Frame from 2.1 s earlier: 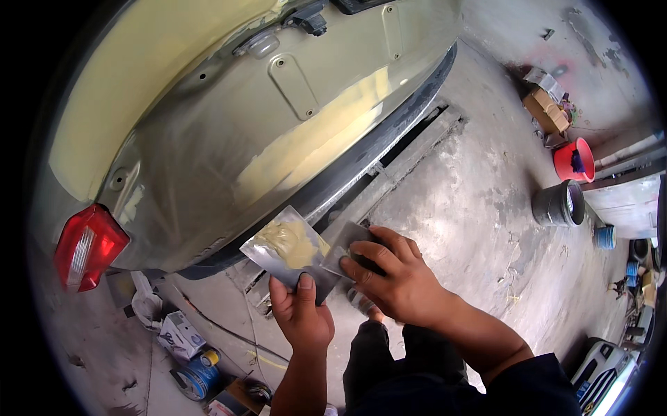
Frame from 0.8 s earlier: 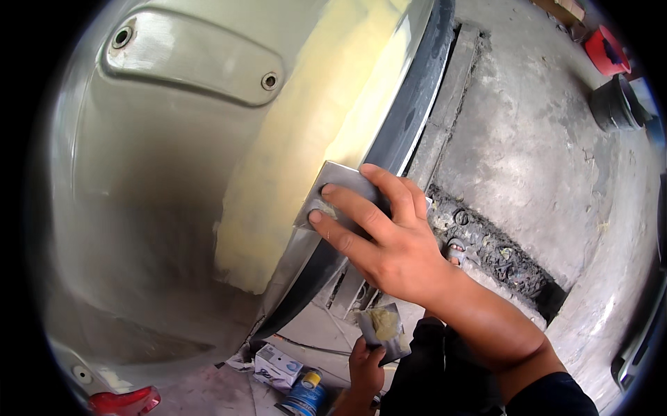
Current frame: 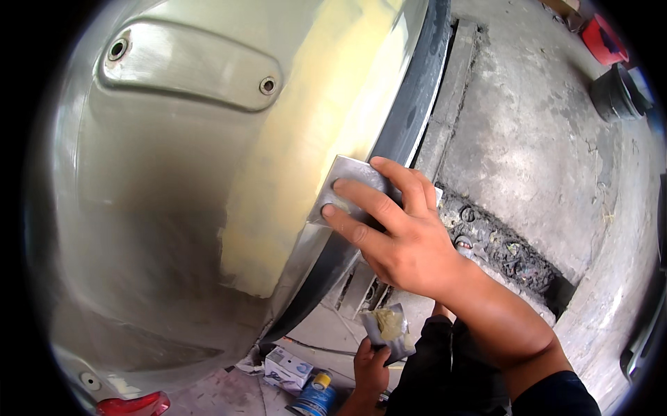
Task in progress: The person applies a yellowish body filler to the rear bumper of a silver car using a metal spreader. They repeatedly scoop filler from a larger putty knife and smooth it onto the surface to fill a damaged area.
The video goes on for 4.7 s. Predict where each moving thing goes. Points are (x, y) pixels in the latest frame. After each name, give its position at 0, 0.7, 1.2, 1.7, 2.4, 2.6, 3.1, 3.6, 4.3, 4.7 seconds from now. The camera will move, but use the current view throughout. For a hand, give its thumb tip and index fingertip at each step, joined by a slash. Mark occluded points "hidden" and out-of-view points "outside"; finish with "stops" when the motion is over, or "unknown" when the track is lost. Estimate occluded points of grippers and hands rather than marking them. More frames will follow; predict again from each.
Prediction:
metal spreader blade: (351, 192) (368, 146) (373, 153) (385, 105) (397, 69) (410, 78) (366, 141) (363, 157) (350, 191) (362, 154)
metal putty plate with yellow filler: (389, 332) (390, 331) (393, 330) (393, 330) (398, 323) (390, 318) (382, 327) (361, 340) (325, 346) (326, 346)
left hand: (386, 350)/(382, 333) (389, 349)/(384, 331) (391, 348)/(388, 332) (392, 347)/(388, 332) (397, 342)/(391, 326) (391, 339)/(384, 319) (384, 347)/(373, 326) (364, 360)/(351, 333) (332, 371)/(310, 334) (332, 371)/(308, 333)
right hand: (365, 236)/(337, 211) (383, 192)/(353, 167) (384, 196)/(358, 167) (401, 149)/(370, 119) (415, 108)/(384, 77) (427, 116)/(400, 82) (375, 199)/(347, 148) (366, 208)/(345, 157) (352, 239)/(326, 200) (364, 201)/(341, 158)

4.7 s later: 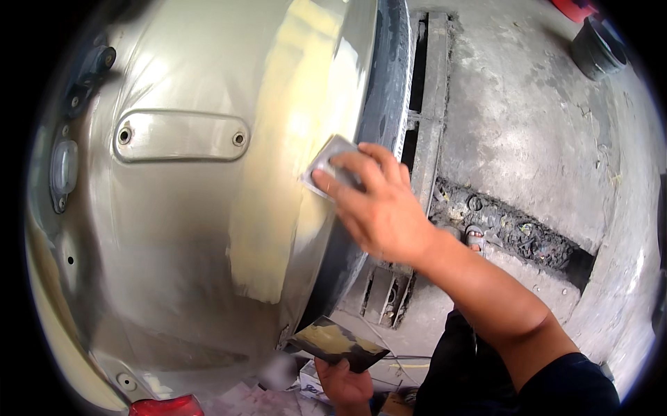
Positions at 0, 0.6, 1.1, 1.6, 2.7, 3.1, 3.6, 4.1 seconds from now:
metal spreader blade: (337, 170) (341, 150) (357, 95) (354, 78) (354, 112) (368, 249) (369, 57) (350, 66)
metal putty plate with yellow filler: (339, 344) (337, 337) (341, 334) (345, 326) (314, 337) (333, 309) (322, 308) (335, 302)
left hand: (346, 367)/(321, 334) (345, 362)/(321, 328) (347, 357)/(322, 325) (350, 351)/(325, 316) (319, 362)/(290, 332) (343, 333)/(308, 302) (339, 323)/(297, 307) (348, 312)/(316, 303)
right hand: (347, 210)/(319, 177) (356, 191)/(328, 156) (365, 134)/(344, 97) (360, 119)/(344, 81) (359, 152)/(345, 110) (394, 292)/(358, 261) (372, 81)/(358, 44) (350, 95)/(334, 61)

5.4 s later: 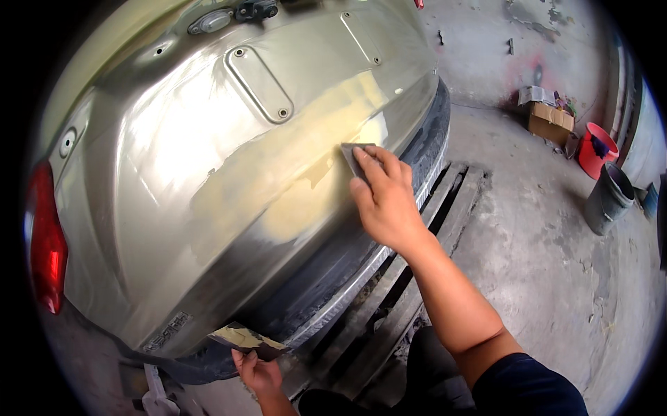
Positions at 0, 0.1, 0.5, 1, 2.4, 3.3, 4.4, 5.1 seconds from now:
metal spreader blade: (362, 162) (348, 157) (332, 189) (309, 203) (354, 339) (357, 319) (301, 243) (269, 250)
metal putty plate with yellow filler: (249, 340) (251, 339) (251, 340) (248, 339) (325, 340) (329, 361) (256, 338) (260, 339)
left hand: (253, 357)/(237, 332) (255, 356)/(239, 334) (255, 357)/(239, 333) (255, 358)/(235, 334) (325, 364)/(325, 343) (319, 371)/(316, 349) (258, 350)/(248, 335) (261, 351)/(251, 336)
right hand: (354, 187)/(356, 153) (344, 180)/(347, 150) (325, 213)/(328, 176) (304, 231)/(301, 194) (361, 341)/(353, 321) (385, 333)/(354, 322) (309, 275)/(288, 242) (281, 281)/(254, 251)

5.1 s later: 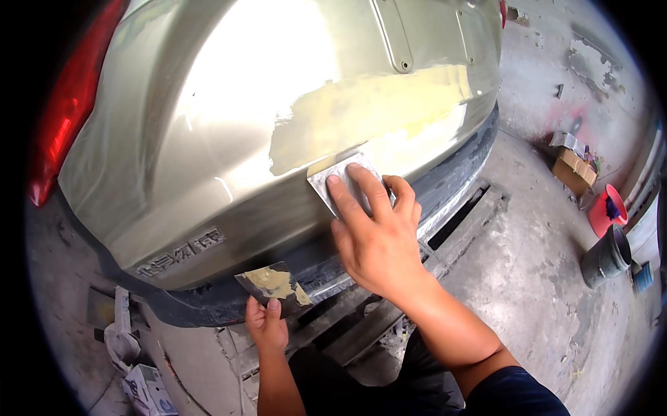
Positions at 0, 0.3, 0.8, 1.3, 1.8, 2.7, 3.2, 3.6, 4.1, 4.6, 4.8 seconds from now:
metal spreader blade: (346, 185) (336, 185) (337, 189) (335, 184) (337, 212) (365, 170) (364, 174) (364, 181) (359, 193) (375, 218) (394, 176)
right hand: (343, 223)/(333, 180) (334, 224)/(324, 180) (335, 227)/(326, 182) (331, 226)/(323, 184) (332, 245)/(323, 208) (359, 208)/(355, 165) (362, 212)/(354, 170) (362, 215)/(355, 174) (356, 227)/(349, 190) (372, 246)/(367, 211) (386, 213)/(387, 173)

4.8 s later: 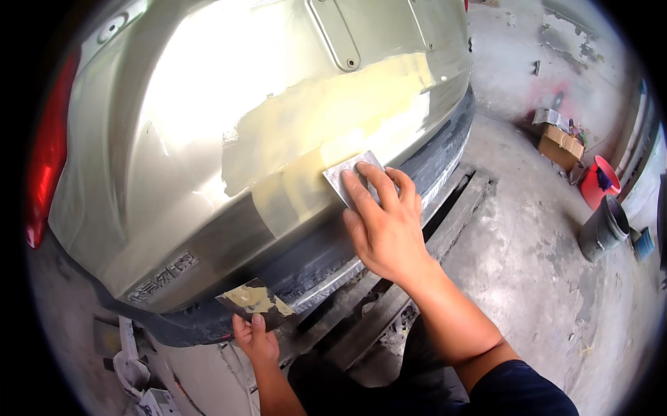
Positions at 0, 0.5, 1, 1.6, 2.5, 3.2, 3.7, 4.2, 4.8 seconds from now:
metal spreader blade: (355, 180) (344, 165) (352, 202) (345, 299) (320, 180) (326, 172) (310, 239) (345, 266) (375, 176)
metal putty plate with yellow filler: (255, 304) (254, 307) (253, 305) (273, 305) (248, 308) (249, 309) (250, 309) (261, 297) (262, 286)
left hand: (256, 316)/(245, 298) (255, 319)/(243, 300) (254, 318)/(241, 297) (272, 328)/(252, 302) (249, 323)/(236, 299) unknown
right hand: (353, 218)/(347, 178) (343, 201)/(333, 161) (350, 231)/(342, 198) (358, 330)/(337, 309) (312, 212)/(317, 163) (317, 204)/(325, 157) (308, 267)/(298, 232) (352, 301)/(338, 270) (369, 215)/(365, 175)

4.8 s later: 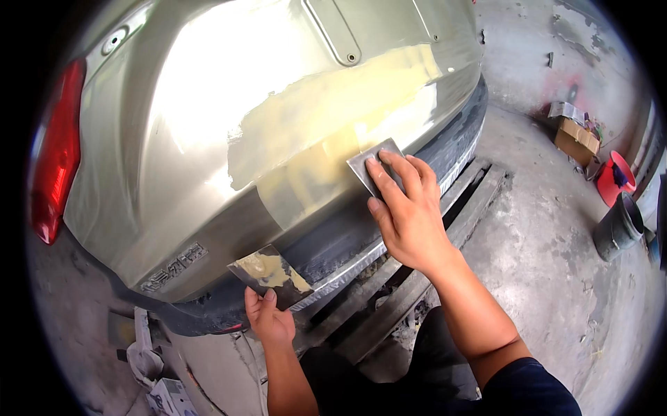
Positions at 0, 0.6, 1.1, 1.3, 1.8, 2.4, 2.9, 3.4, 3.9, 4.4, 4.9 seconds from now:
metal spreader blade: (379, 168) (351, 159) (351, 159) (342, 153) (333, 164) (349, 197) (334, 201) (328, 199) (343, 199) (327, 188) (350, 201)
right hand: (374, 207)/(368, 167) (353, 191)/(341, 157) (351, 195)/(341, 157) (341, 190)/(330, 152) (334, 201)/(323, 163) (349, 231)/(338, 194) (334, 231)/(321, 195) (330, 230)/(318, 195) (341, 229)/(329, 196) (326, 222)/(317, 186) (348, 232)/(339, 195)

